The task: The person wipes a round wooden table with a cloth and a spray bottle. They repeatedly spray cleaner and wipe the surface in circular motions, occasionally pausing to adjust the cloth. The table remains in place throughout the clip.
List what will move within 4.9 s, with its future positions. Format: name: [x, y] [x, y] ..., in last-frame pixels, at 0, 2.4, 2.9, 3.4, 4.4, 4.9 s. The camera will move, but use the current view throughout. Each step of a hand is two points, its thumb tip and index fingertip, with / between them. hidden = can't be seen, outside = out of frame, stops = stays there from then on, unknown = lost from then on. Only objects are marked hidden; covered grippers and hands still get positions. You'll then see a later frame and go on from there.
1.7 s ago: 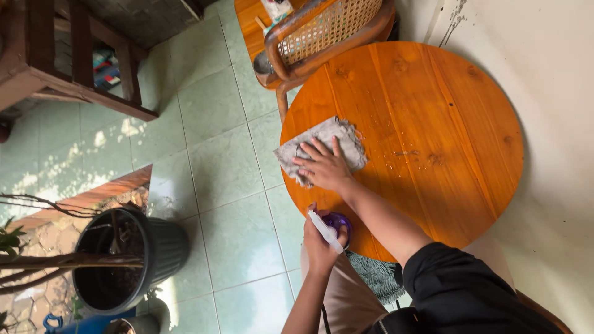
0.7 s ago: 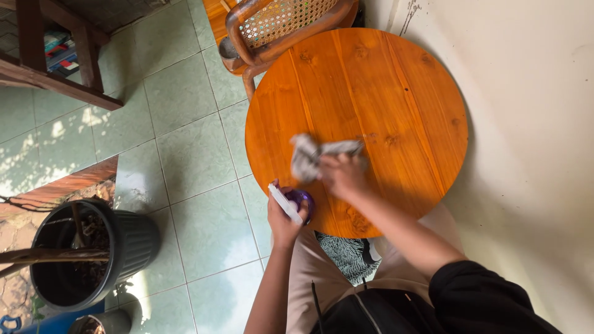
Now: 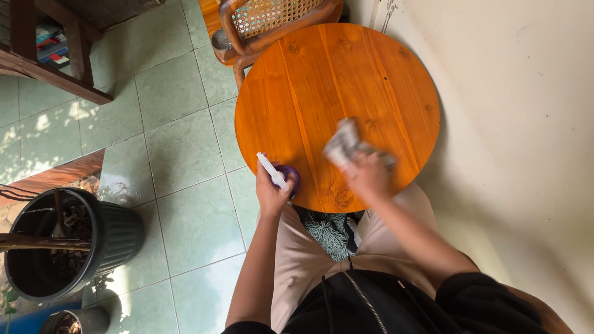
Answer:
gray cleaning cloth: [351, 148] [407, 121] [344, 171] [390, 139] [303, 139] [395, 105]
purple spray bottle with white nozzle: [282, 178] [283, 174] [283, 174] [286, 181] [292, 167] [294, 167]
right hand: [352, 172]/[354, 163] [403, 137]/[406, 130] [343, 187]/[342, 177] [378, 161]/[375, 149] [320, 162]/[312, 151] [402, 126]/[396, 116]

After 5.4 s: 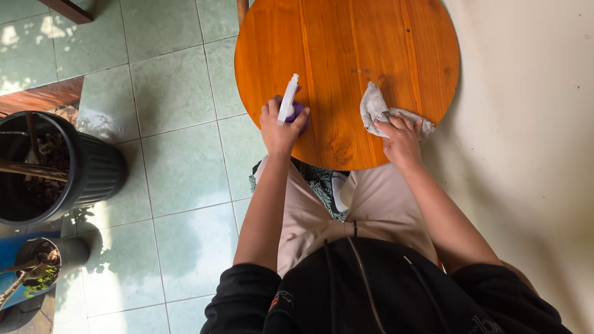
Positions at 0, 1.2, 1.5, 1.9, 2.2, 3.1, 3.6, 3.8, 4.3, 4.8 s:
gray cleaning cloth: [383, 114] [379, 110] [381, 98] [326, 79] [380, 46] [429, 8] [242, 18] outside outside [359, 50]
left hand: [308, 113]/[283, 102] [307, 112]/[279, 101] [307, 112]/[280, 100] [306, 112]/[280, 101] [307, 115]/[282, 97] [300, 103]/[294, 75] [301, 101]/[295, 77] [297, 103]/[293, 79] [297, 106]/[291, 83] [297, 106]/[284, 79]
right hand: [387, 137]/[378, 125] [372, 129]/[374, 116] [378, 111]/[380, 101] [324, 96]/[324, 85] [378, 56]/[384, 50] [419, 19]/[422, 15] [245, 20]/[245, 28] outside [384, 9]/[390, 6] [363, 58]/[370, 59]

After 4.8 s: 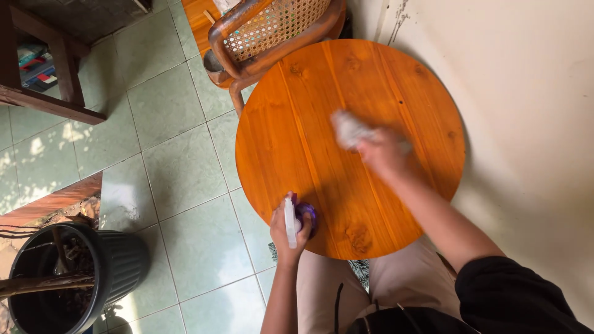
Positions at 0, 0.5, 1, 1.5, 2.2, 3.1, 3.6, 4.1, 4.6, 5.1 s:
gray cleaning cloth: [358, 133] [335, 209] [444, 162] [308, 253] [311, 192] [320, 162] [382, 130] [252, 208] [426, 93] [239, 164]
purple spray bottle with white nozzle: [299, 220] [293, 243] [278, 297] [279, 308] [285, 300] [273, 285] [267, 276] [260, 274] [259, 267] [267, 254]
left hand: [307, 214]/[289, 192] [298, 236]/[282, 213] [285, 294]/[271, 266] [286, 302]/[270, 275] [293, 295]/[282, 270] [281, 281]/[267, 256] [273, 274]/[261, 248] [265, 270]/[255, 245] [263, 264]/[256, 240] [272, 251]/[265, 229]
right hand: [364, 140]/[371, 138] [339, 225]/[343, 224] [436, 180]/[439, 171] [316, 256]/[322, 261] [305, 211]/[307, 207] [320, 175]/[327, 175] [383, 141]/[388, 138] [265, 220]/[261, 215] [422, 103]/[425, 91] [253, 167]/[247, 164]

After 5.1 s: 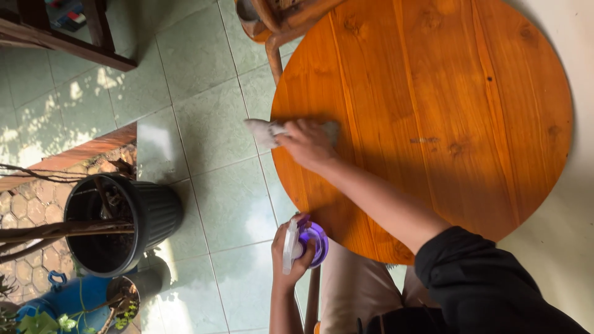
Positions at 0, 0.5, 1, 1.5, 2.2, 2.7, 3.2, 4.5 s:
gray cleaning cloth: [277, 134] outside [282, 146] [552, 69] [524, 142] [472, 154] [472, 153] [308, 211]
purple spray bottle with white nozzle: [304, 244] [303, 233] [312, 222] [324, 273] [346, 305] [363, 259] [361, 250] [334, 277]
left hand: [310, 240]/[304, 216] [307, 230]/[302, 206] [321, 220]/[313, 198] [332, 269]/[327, 240] [360, 295]/[346, 260] [373, 251]/[369, 226] [373, 244]/[369, 222] [338, 269]/[335, 239]
right hand: [292, 138]/[286, 134] [496, 0]/outside [284, 154]/[267, 160] [540, 91]/[543, 86] [514, 157]/[529, 150] [461, 175]/[463, 166] [462, 177]/[465, 167] [320, 217]/[325, 220]

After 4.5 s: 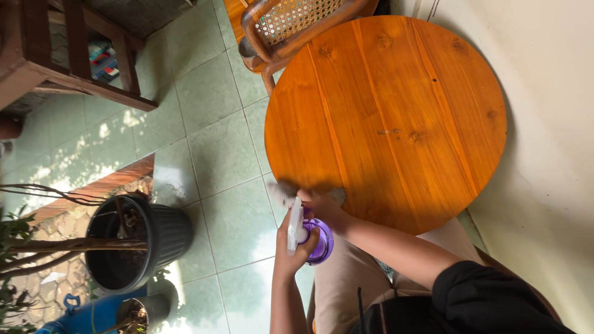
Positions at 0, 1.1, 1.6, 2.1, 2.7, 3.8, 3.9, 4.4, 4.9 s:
gray cleaning cloth: [293, 196] [410, 123] [298, 185] [442, 62] [335, 83] [451, 42] [464, 49] [305, 204] [434, 132]
purple spray bottle with white nozzle: [310, 237] [297, 241] [303, 239] [293, 233] [295, 215] [301, 199] [302, 204] [307, 239] [315, 268]
left hand: [313, 230]/[310, 205] [302, 236]/[300, 212] [307, 232]/[304, 209] [297, 228]/[295, 206] [299, 211]/[297, 190] [306, 196]/[303, 180] [308, 201]/[305, 184] [315, 236]/[308, 210] [324, 263]/[315, 236]
right hand: [303, 201]/[308, 203] [414, 139]/[423, 143] [307, 186]/[312, 190] [441, 72]/[443, 68] [338, 92]/[349, 90] [464, 54]/[457, 49] [469, 66]/[464, 61] [317, 215]/[321, 218] [428, 147]/[439, 148]

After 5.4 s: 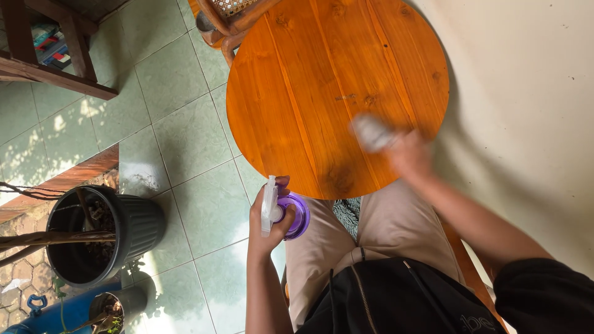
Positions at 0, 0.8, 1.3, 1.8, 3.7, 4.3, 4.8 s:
gray cleaning cloth: [375, 135] [390, 94] [278, 178] [421, 32] hidden [300, 129] [438, 86]
purple spray bottle with white nozzle: [285, 212] [287, 205] [284, 194] [272, 191] [278, 154] [290, 196] [295, 229]
left hand: [292, 208]/[284, 183] [294, 200]/[287, 175] [292, 191]/[284, 167] [277, 186]/[272, 165] [284, 149]/[280, 136] [296, 189]/[292, 167] [304, 224]/[297, 196]
right hand: [391, 147]/[400, 140] [398, 108]/[412, 105] [293, 184]/[292, 184] [411, 46]/[419, 50] unknown

